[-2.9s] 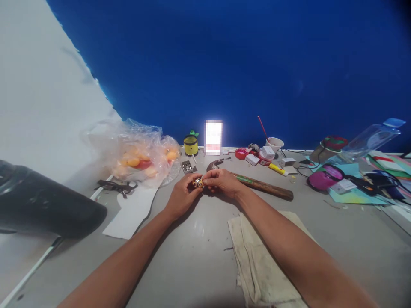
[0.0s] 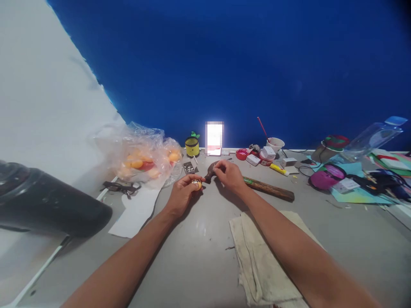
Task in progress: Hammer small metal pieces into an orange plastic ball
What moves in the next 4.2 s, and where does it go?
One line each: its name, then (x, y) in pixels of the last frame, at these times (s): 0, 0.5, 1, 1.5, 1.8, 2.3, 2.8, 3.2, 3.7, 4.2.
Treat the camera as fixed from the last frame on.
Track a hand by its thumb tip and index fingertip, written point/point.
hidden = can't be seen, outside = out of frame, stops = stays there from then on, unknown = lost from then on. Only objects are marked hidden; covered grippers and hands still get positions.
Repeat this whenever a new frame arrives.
orange plastic ball studded with metal: (197, 184) (194, 181) (190, 181) (192, 179) (190, 179) hidden hidden hidden hidden hidden
wooden-handled claw hammer: (252, 183) (251, 185) (243, 177) (245, 173) (251, 175) (248, 183) (248, 182) (247, 180) (244, 176) (244, 176)
left hand: (202, 185)/(201, 180) (200, 185)/(198, 174) (199, 186)/(198, 180) (199, 185)/(197, 182) (196, 184)/(194, 178) (187, 171)/(188, 173) unknown
right hand: (213, 171)/(214, 172) (219, 177)/(223, 172) (210, 167)/(210, 164) (209, 167)/(208, 162) (216, 168)/(216, 163) (217, 174)/(219, 171) (217, 174)/(218, 170) (217, 175)/(217, 171) (209, 174)/(206, 171) (202, 181)/(199, 183)

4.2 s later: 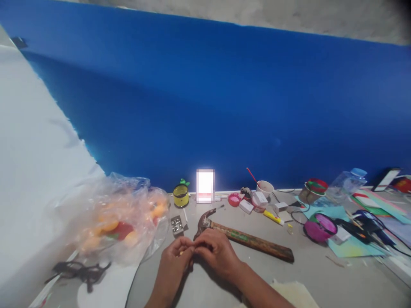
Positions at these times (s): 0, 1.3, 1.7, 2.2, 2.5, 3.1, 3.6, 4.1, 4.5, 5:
orange plastic ball studded with metal: hidden (197, 241) (197, 244) (198, 244) (198, 245) (198, 245) (198, 247) (199, 245) (195, 248) (186, 237)
left hand: (196, 246)/(192, 250) (204, 250)/(199, 233) (204, 252)/(201, 236) (203, 252)/(202, 236) (204, 253)/(202, 236) (203, 253)/(202, 238) (205, 251)/(203, 241) (207, 253)/(201, 239) (197, 245)/(196, 239) (194, 245)/(188, 229)
right hand: (195, 246)/(192, 249) (205, 243)/(207, 242) (203, 246)/(205, 244) (203, 247)/(205, 246) (203, 247)/(205, 246) (203, 248)/(207, 247) (204, 247)/(207, 246) (204, 246)/(208, 243) (216, 229)/(216, 227) (219, 231)/(219, 227)

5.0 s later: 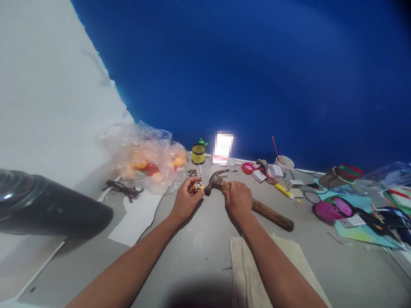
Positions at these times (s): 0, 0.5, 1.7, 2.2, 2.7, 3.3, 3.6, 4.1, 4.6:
orange plastic ball studded with metal: (198, 186) (198, 187) (195, 188) (187, 184) hidden hidden hidden hidden hidden
wooden-handled claw hammer: (250, 203) (241, 190) (241, 193) (249, 195) (250, 206) stops
left hand: (205, 192)/(201, 181) (204, 192)/(202, 185) (201, 193)/(199, 185) (193, 187)/(191, 179) (193, 177)/(192, 180) (192, 174)/(192, 178) (192, 173)/(194, 175) (192, 171)/(195, 173) (208, 192)/(206, 191)
right hand: (227, 190)/(227, 186) (229, 189)/(222, 178) (226, 191)/(218, 182) (227, 187)/(225, 180) (225, 191)/(224, 187) (225, 191)/(224, 186) (225, 191)/(224, 187) (224, 191)/(224, 186) (214, 191)/(213, 187)

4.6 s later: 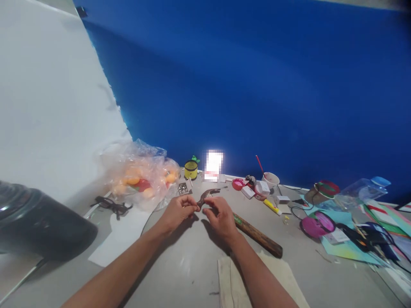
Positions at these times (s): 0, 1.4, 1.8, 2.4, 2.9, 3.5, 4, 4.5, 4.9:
left hand: (197, 208)/(196, 208) (202, 214)/(200, 202) (202, 216)/(200, 203) (204, 220)/(202, 207) (204, 220)/(202, 209) (204, 222)/(203, 211) (202, 220)/(201, 211) (203, 220)/(202, 210) (205, 222)/(204, 208)
right hand: (205, 208)/(203, 203) (208, 205)/(211, 205) (206, 209)/(208, 208) (203, 213)/(205, 213) (202, 215)/(205, 214) (202, 216)/(206, 216) (202, 216)/(205, 217) (202, 216)/(205, 216) (201, 213)/(207, 215)

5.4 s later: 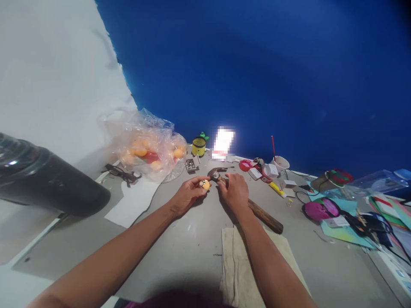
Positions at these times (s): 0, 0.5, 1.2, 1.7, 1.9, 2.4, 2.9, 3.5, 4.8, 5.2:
orange plastic ball studded with metal: (204, 184) (197, 181) (193, 182) (194, 180) (196, 180) (195, 182) (194, 182) hidden hidden hidden
wooden-handled claw hammer: (245, 200) (245, 196) (242, 189) (241, 189) (244, 187) (241, 190) (239, 192) (246, 200) stops
left hand: (209, 192)/(210, 180) (203, 187)/(203, 176) (202, 187)/(203, 180) (202, 187)/(204, 179) (202, 188)/(203, 178) (202, 190)/(202, 175) (203, 189)/(200, 172) (194, 175)/(193, 182) (194, 163)/(193, 164) (206, 178)/(200, 186)
right hand: (221, 182)/(224, 179) (222, 181)/(224, 178) (222, 179)/(220, 172) (223, 177)/(221, 172) (224, 177)/(223, 171) (222, 178)/(222, 172) (221, 178)/(221, 171) (223, 183)/(222, 180) (218, 184)/(221, 179) (206, 185)/(205, 182)

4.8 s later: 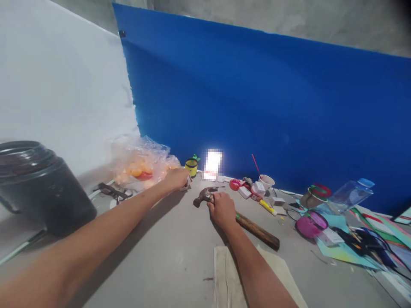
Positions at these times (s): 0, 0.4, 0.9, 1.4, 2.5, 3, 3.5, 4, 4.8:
orange plastic ball studded with metal: hidden hidden (185, 210) (193, 203) (192, 205) (191, 206) (192, 208) (192, 205) (188, 200)
left hand: (186, 182)/(185, 182) (196, 193)/(191, 202) (196, 198)/(191, 206) (199, 210)/(200, 198) (196, 211)/(199, 201) (196, 210)/(198, 203) (197, 212)/(200, 204) (197, 211)/(199, 201) (192, 207)/(194, 193)
right hand: (210, 203)/(212, 198) (196, 201)/(195, 198) (194, 201)/(193, 202) (201, 197)/(204, 199) (194, 205)/(198, 207) (192, 206)/(197, 208) (192, 208)/(198, 209) (194, 204)/(200, 208) (213, 204)/(216, 202)

